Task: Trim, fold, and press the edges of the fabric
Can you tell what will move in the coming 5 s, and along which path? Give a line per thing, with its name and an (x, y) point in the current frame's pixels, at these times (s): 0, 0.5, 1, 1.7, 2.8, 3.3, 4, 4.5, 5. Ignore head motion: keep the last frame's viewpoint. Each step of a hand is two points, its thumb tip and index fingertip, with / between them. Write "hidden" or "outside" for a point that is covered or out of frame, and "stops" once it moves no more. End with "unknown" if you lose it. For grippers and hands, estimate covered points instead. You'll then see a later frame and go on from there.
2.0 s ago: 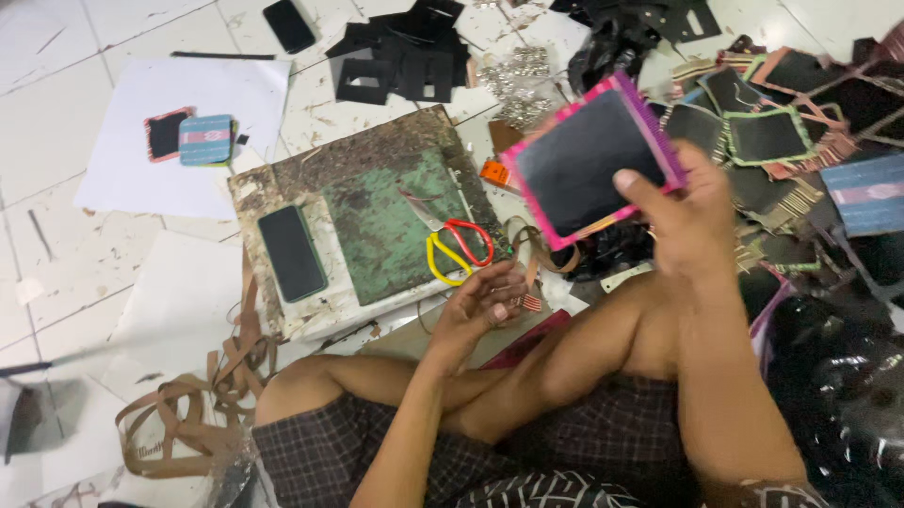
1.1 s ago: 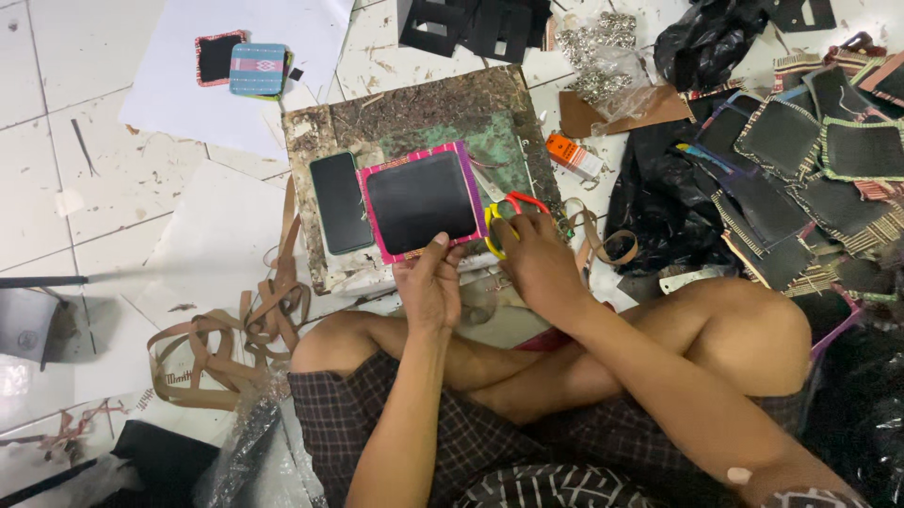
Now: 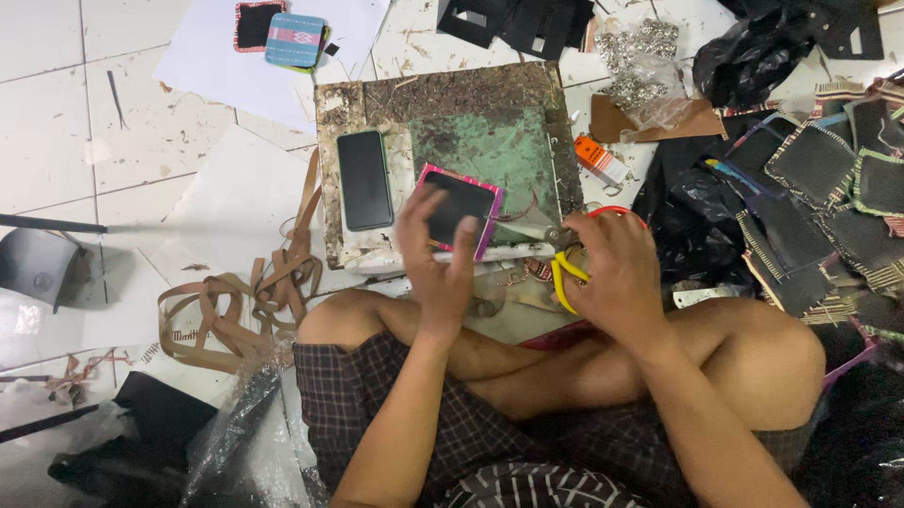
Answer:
black panel with pink fabric border: (456, 210) (455, 208) (455, 208) (455, 208) (437, 203) (438, 208) (436, 211) (447, 217) (464, 221)
scissors with red and yellow handles: (565, 241) (590, 252) (578, 265) (583, 232) (544, 261) (520, 278) (520, 281) (526, 278) (537, 271)
left hand: (469, 215)/(441, 188) (486, 274)/(494, 278) (501, 269)/(502, 270) (476, 251)/(455, 258) (475, 218)/(471, 224) (488, 230)/(465, 216) (482, 227)/(464, 214) (500, 233)/(487, 230) (515, 244)/(486, 225)
right hand: (564, 268)/(566, 221) (605, 267)/(586, 237) (598, 277)/(566, 256) (565, 233)/(568, 229) (531, 271)/(529, 264) (504, 285)/(509, 282) (505, 285)/(513, 292) (510, 279)/(518, 284) (519, 276)/(528, 276)

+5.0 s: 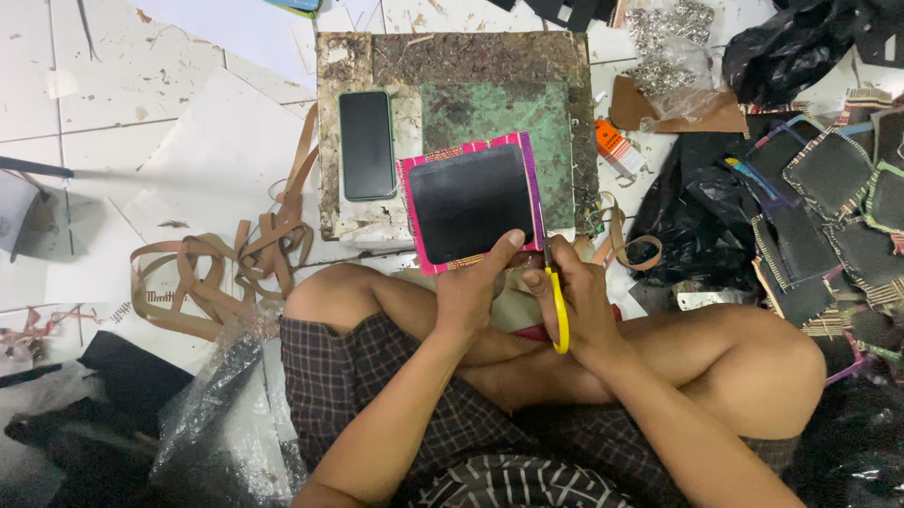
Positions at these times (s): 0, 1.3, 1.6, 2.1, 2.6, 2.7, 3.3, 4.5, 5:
black panel with pink fabric border: (470, 202) (503, 215) (500, 211) (504, 224) (523, 209) (517, 202) (463, 180) (498, 202) (498, 221)
scissors with red and yellow handles: (549, 265) (622, 220) (639, 206) (597, 202) (621, 210) (611, 210) (554, 259) (578, 246) (586, 250)
left hand: (525, 233)/(495, 209) (541, 258)/(522, 244) (529, 254)/(510, 239) (498, 268)/(498, 233) (499, 220)/(491, 199) (516, 234)/(502, 214) (462, 209)/(447, 187) (492, 229)/(480, 203) (485, 246)/(477, 213)
right hand: (528, 269)/(536, 268) (608, 219)/(594, 216) (620, 199)/(609, 214) (570, 206)/(582, 192) (560, 231)/(594, 202) (568, 222)/(584, 208) (532, 279)/(537, 269) (553, 259)/(563, 249) (557, 267)/(569, 258)

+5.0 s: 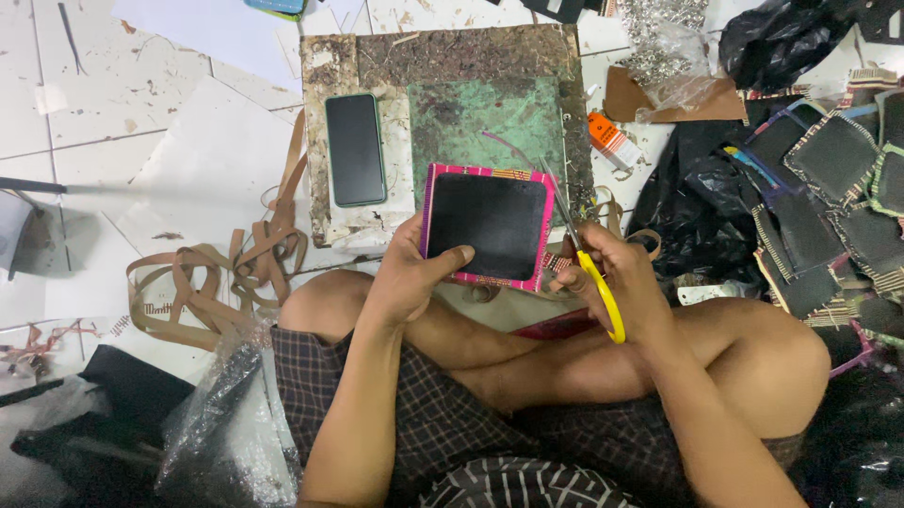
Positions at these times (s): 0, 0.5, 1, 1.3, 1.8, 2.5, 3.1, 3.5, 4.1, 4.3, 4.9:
black panel with pink fabric border: (487, 226) (482, 226) (486, 327) (488, 336) (491, 338) (492, 335) (440, 196) (474, 204) (482, 203) (518, 217) (473, 191)
scissors with red and yellow handles: (579, 251) (596, 244) (596, 297) (596, 301) (593, 301) (601, 295) (568, 252) (562, 254) (588, 243) (606, 222) (580, 249)
left hand: (476, 251)/(467, 217) (465, 242)/(454, 199) (457, 328)/(485, 267) (461, 333)/(494, 282) (463, 333)/(498, 277) (463, 329)/(498, 278) (464, 230)/(440, 207) (492, 239)/(468, 214) (501, 241)/(481, 220) (538, 259)/(518, 224) (455, 231)/(432, 199)
right hand: (549, 270)/(562, 259) (557, 261)/(570, 256) (587, 337)/(568, 295) (580, 340)/(565, 305) (575, 343)/(577, 314) (581, 324)/(574, 311) (549, 259)/(543, 267) (541, 263)/(543, 274) (544, 257)/(559, 248) (548, 248)/(578, 218) (559, 258)/(562, 252)

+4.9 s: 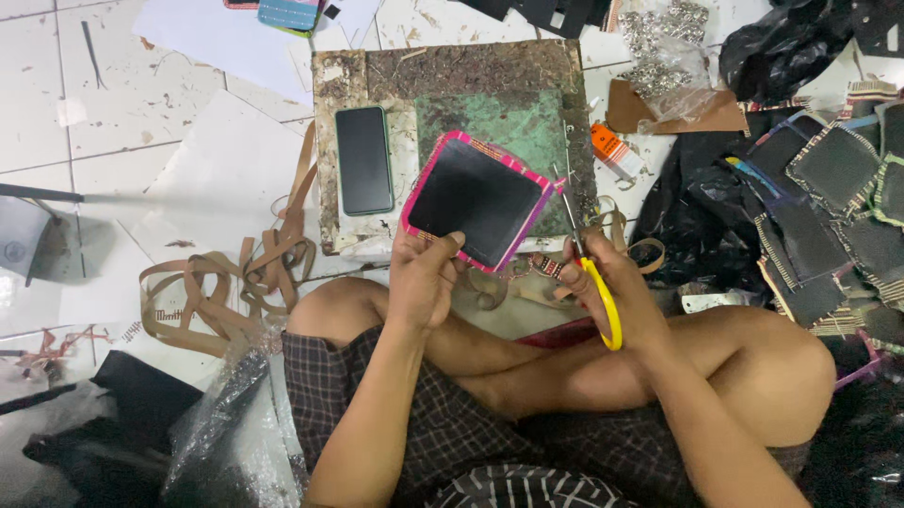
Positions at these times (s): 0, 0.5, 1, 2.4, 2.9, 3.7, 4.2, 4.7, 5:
black panel with pink fabric border: (477, 200) (479, 203) (489, 206) (510, 251) (571, 334) (614, 332) (558, 272) stops
scissors with red and yellow handles: (582, 257) (575, 255) (578, 254) (511, 159) stops
left hand: (459, 240)/(437, 208) (471, 236)/(444, 200) (482, 241)/(452, 207) (502, 262)/(479, 213) (557, 345)/(543, 286) (614, 356)/(588, 328) (573, 303)/(545, 291) (571, 294)/(552, 309) (569, 304)/(550, 291)
right hand: (562, 265)/(565, 260) (551, 268)/(557, 272) (556, 264)/(561, 268) (593, 228)/(564, 237) (584, 349)/(588, 310) (628, 342)/(641, 327) (615, 309)/(594, 309) (601, 306)/(588, 319) (606, 295)/(584, 306)

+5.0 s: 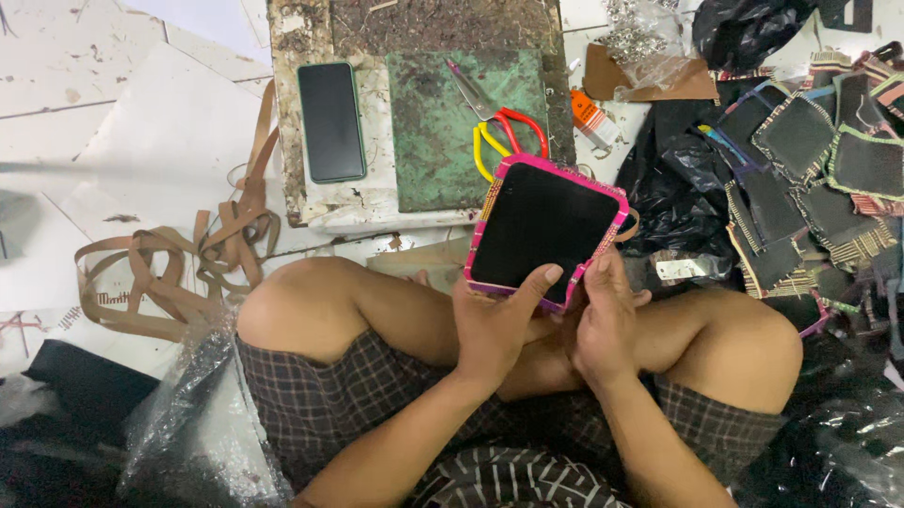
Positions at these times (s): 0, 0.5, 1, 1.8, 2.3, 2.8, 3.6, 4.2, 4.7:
black panel with pink fabric border: (544, 233) (556, 244) (567, 253) (602, 235) (534, 243) (527, 246) (547, 260) (558, 272) (525, 248)
left hand: (558, 263)/(537, 251) (575, 283)/(553, 256) (581, 287)/(561, 264) (560, 274)/(538, 247) (549, 253)/(515, 219) (542, 257)/(504, 220) (548, 272)/(517, 232) (558, 281)/(533, 238) (539, 259)/(507, 217)
right hand: (596, 252)/(573, 265) (618, 253)/(595, 257) (634, 253)/(613, 273) (585, 256)/(629, 224) (564, 269)/(571, 249) (584, 271)/(569, 292) (598, 263)/(588, 293) (613, 250)/(599, 280) (576, 270)/(568, 305)

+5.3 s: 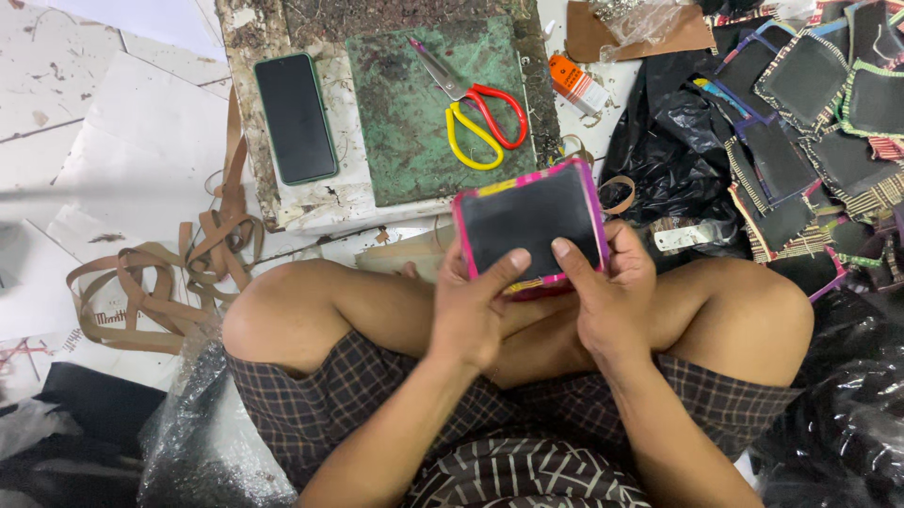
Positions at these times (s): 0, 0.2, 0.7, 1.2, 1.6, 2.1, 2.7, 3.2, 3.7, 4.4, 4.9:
black panel with pink fabric border: (531, 226) (527, 230) (491, 228) (502, 234) (513, 238) (523, 243) (528, 245) (504, 229) (537, 226) (506, 228) (520, 239)
left hand: (532, 250)/(499, 224) (553, 263)/(526, 240) (515, 243)/(485, 233) (528, 254)/(493, 225) (544, 265)/(494, 219) (565, 267)/(514, 228) (566, 278)/(536, 237) (536, 259)/(506, 224) (498, 241)/(466, 205) (515, 250)/(476, 216) (523, 258)/(489, 229)
right hand: (555, 246)/(579, 247) (563, 241)/(579, 251) (550, 258)/(555, 254) (577, 254)/(557, 267) (581, 235)/(557, 254) (601, 237)/(579, 260) (602, 222)/(572, 230) (552, 261)/(551, 273) (560, 261)/(591, 226) (579, 243)/(545, 219) (595, 238)/(550, 243)

